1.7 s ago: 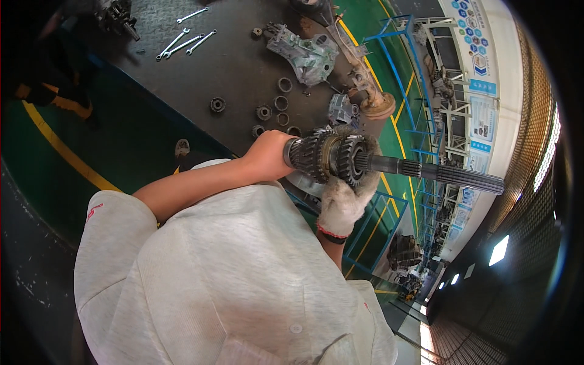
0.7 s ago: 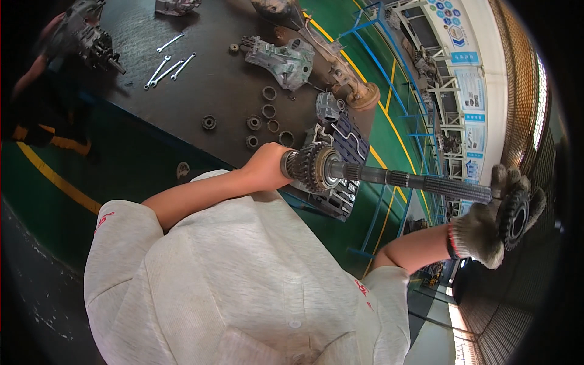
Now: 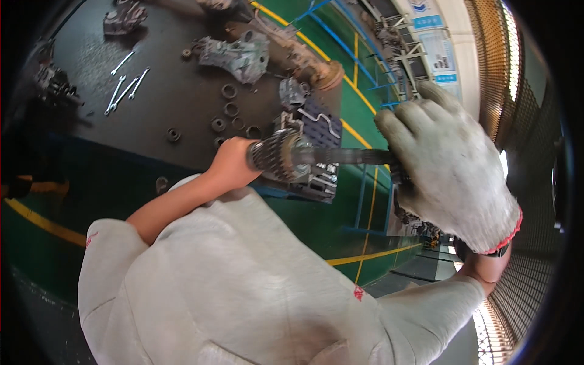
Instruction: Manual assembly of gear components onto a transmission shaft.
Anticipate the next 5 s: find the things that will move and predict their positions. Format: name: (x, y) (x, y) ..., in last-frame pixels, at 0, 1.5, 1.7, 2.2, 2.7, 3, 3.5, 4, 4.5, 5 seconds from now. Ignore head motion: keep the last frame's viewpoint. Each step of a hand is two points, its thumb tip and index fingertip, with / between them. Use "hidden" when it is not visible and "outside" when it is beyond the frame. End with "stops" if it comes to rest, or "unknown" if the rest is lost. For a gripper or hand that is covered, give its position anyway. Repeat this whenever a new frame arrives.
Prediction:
long splined transmission shaft: (342, 156) (491, 138) (489, 134) (498, 144) (367, 147) (366, 138) (349, 139) (338, 104) (322, 112) (350, 129)
dark helical gear with cone hub: (398, 173) (345, 152) (344, 154) (345, 162) (389, 151) (461, 133) hidden hidden hidden (440, 157)
stacked gear cluster: (262, 155) (299, 146) (299, 149) (305, 149) (299, 149) (269, 142) hidden hidden hidden hidden
steel gear with toothed rim: (287, 156) (326, 144) (326, 149) (333, 154) (329, 152) (294, 146) (271, 151) (260, 136) (266, 139) (302, 153)
left hand: (266, 164)/(265, 157) (322, 187)/(323, 112) (320, 191)/(328, 112) (321, 184)/(341, 132) (315, 180)/(333, 142) (280, 173)/(305, 138) (254, 175)/(283, 135) (254, 165)/(273, 124) (254, 164)/(271, 125) (297, 177)/(304, 139)
right hand: (413, 179)/(398, 128) (354, 173)/(347, 117) (353, 175)/(346, 121) (349, 180)/(336, 123) (401, 169)/(394, 118) (467, 161)/(474, 100) unknown

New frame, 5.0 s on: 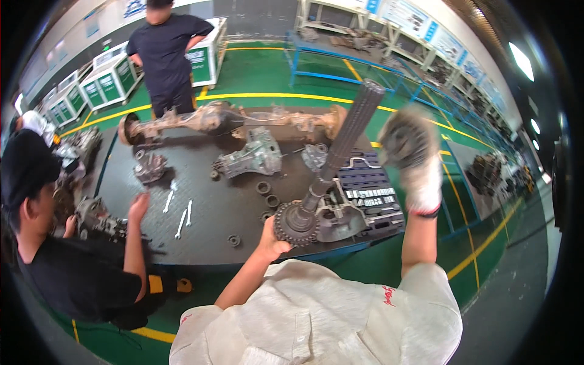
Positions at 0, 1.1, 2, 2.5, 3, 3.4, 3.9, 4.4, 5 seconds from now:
long splined transmission shaft: (324, 181) (403, 107) (341, 45) (296, 151) (278, 164) (260, 177) (321, 200) (309, 232) (305, 229)
dark helical gear with cone hub: (405, 141) (348, 178) (351, 85) (316, 105) (281, 127) (254, 145) (256, 218) (256, 225) (257, 219)
stacked gear cluster: hidden (312, 203) (295, 160) (283, 204) (275, 220) (271, 227) (268, 234) (268, 239) (265, 239)
steel gear with toothed rim: (297, 224) (329, 192) (314, 139) (291, 172) (274, 195) (255, 202) (278, 231) (275, 239) (273, 238)
left hand: (287, 247)/(303, 208) (332, 224)/(338, 177) (325, 160)/(336, 144) (280, 188)/(293, 167) (231, 216)/(273, 168) (232, 211)/(267, 192) (266, 240)/(284, 223) (272, 250)/(281, 230) (269, 250)/(277, 230)
right hand: (392, 179)/(392, 122) (371, 236)/(310, 154) (360, 51)/(309, 59) unknown

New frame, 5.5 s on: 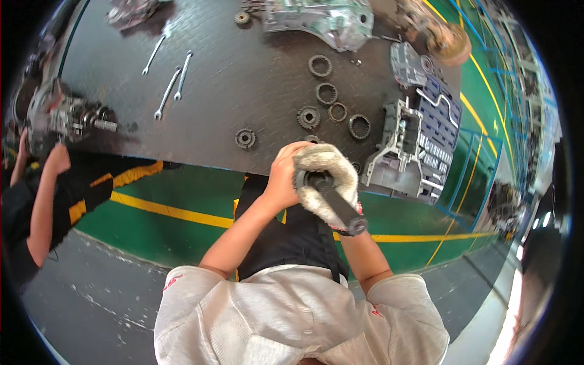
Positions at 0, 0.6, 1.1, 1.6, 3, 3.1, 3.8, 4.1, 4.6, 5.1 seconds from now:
long splined transmission shaft: (336, 201) (298, 188) (291, 207) (292, 208) (310, 172) (311, 172) (360, 162) (361, 171) (331, 201) (316, 215)
dark helical gear with cone hub: (313, 180) (441, 165) (337, 137) (339, 141) stops
brass synchronizer ring: hidden (328, 161) (328, 161) (328, 161) (331, 223) (329, 219) (319, 161) (318, 162) hidden hidden
left hand: (319, 180)/(319, 153) (315, 154)/(310, 161) (310, 160)/(307, 170) (311, 158)/(307, 167) (323, 157)/(316, 163) (324, 158)/(316, 163) (328, 171)/(315, 131) (326, 176)/(317, 133) (317, 184)/(317, 153) (312, 185)/(314, 162)
right hand: (298, 192)/(303, 165) (437, 167)/(448, 137) (324, 131)/(339, 128) (315, 157)/(338, 140) (337, 236)/(343, 195) (335, 234)/(340, 191) (308, 175)/(313, 143) (305, 179)/(312, 147) (303, 191)/(312, 160) (304, 191)/(306, 167)

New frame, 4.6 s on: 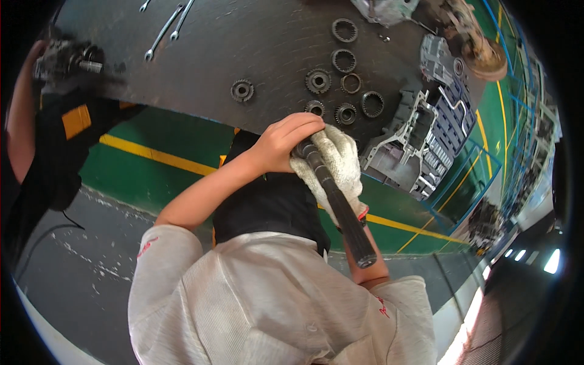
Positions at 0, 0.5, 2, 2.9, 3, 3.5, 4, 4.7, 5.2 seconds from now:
long splined transmission shaft: (327, 181) (307, 192) (272, 181) (268, 174) (266, 172) (258, 168) (240, 142) (241, 111) (248, 129)
steel gear with toothed rim: hidden hidden (298, 141) (297, 140) (296, 139) (293, 138) (282, 128) (278, 117) (283, 125)
brass synchronizer ring: hidden hidden (288, 144) (286, 141) (286, 140) (282, 139) (269, 127) (268, 113) (273, 121)
left hand: (315, 158)/(324, 125) (309, 158)/(317, 133) (307, 150)/(305, 128) (305, 148)/(305, 127) (304, 149)/(304, 127) (303, 149)/(299, 125) (291, 137)/(291, 111) (290, 123)/(290, 101) (292, 131)/(291, 107)
right hand: (299, 162)/(316, 131) (300, 164)/(309, 139) (324, 131)/(346, 118) (315, 132)/(339, 113) (314, 133)/(339, 114) (311, 139)/(337, 117) (359, 172)/(376, 163) (389, 167)/(406, 161) (315, 158)/(324, 118)

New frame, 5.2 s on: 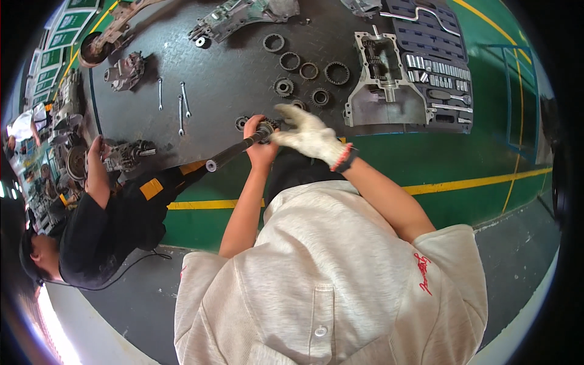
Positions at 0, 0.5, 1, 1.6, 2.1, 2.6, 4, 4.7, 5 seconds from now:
long splined transmission shaft: (243, 146) (279, 148) (295, 132) (304, 128) (307, 134) (324, 132) (306, 40) (319, 41) (315, 42)
stacked gear cluster: hidden hidden hidden hidden hidden (299, 134) (290, 130) stops
steel gear with toothed rim: (266, 131) (277, 129) (292, 126) (299, 124) (299, 129) (314, 128) (310, 67) (326, 68) (323, 69)
left hand: (276, 132)/(261, 118) (301, 138)/(266, 112) (303, 135)/(292, 111) (312, 130)/(297, 106) (309, 134)/(300, 113) (305, 139)/(297, 122) (297, 135)/(287, 119) stops
right hand: (276, 138)/(280, 111) (267, 152)/(270, 113) (283, 135)/(284, 110) (288, 134)/(289, 110) (292, 128)/(295, 112) (317, 120)/(316, 105) (304, 50)/(305, 57) (318, 64)/(325, 57) (311, 54)/(320, 57)

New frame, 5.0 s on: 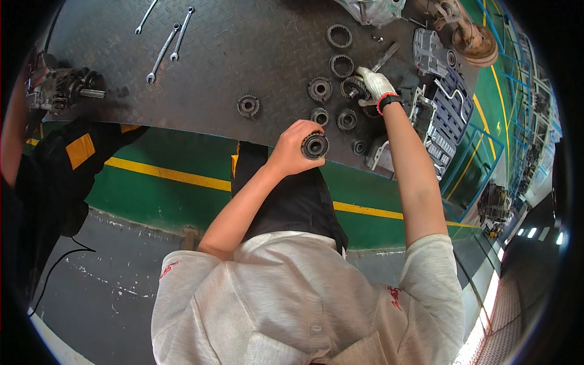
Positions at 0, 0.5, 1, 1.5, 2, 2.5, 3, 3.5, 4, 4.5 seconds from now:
stacked gear cluster: (315, 146) (316, 145) (315, 142) (314, 144) (312, 146) (311, 146) (311, 145) (311, 141) (313, 144) (303, 145)
steel gear with toothed rim: (355, 89) (353, 90) (356, 99) (342, 104) (339, 108) (330, 106) (328, 109) (328, 109) (355, 106) (312, 81)
right hand: (358, 70)/(356, 75) (355, 79)/(355, 85) (358, 82)/(360, 86) (351, 94)/(349, 101) (324, 113)/(345, 107) (326, 109)/(340, 105) (331, 109)/(342, 99) (336, 106)/(339, 100) (358, 101)/(355, 96) (316, 81)/(330, 78)

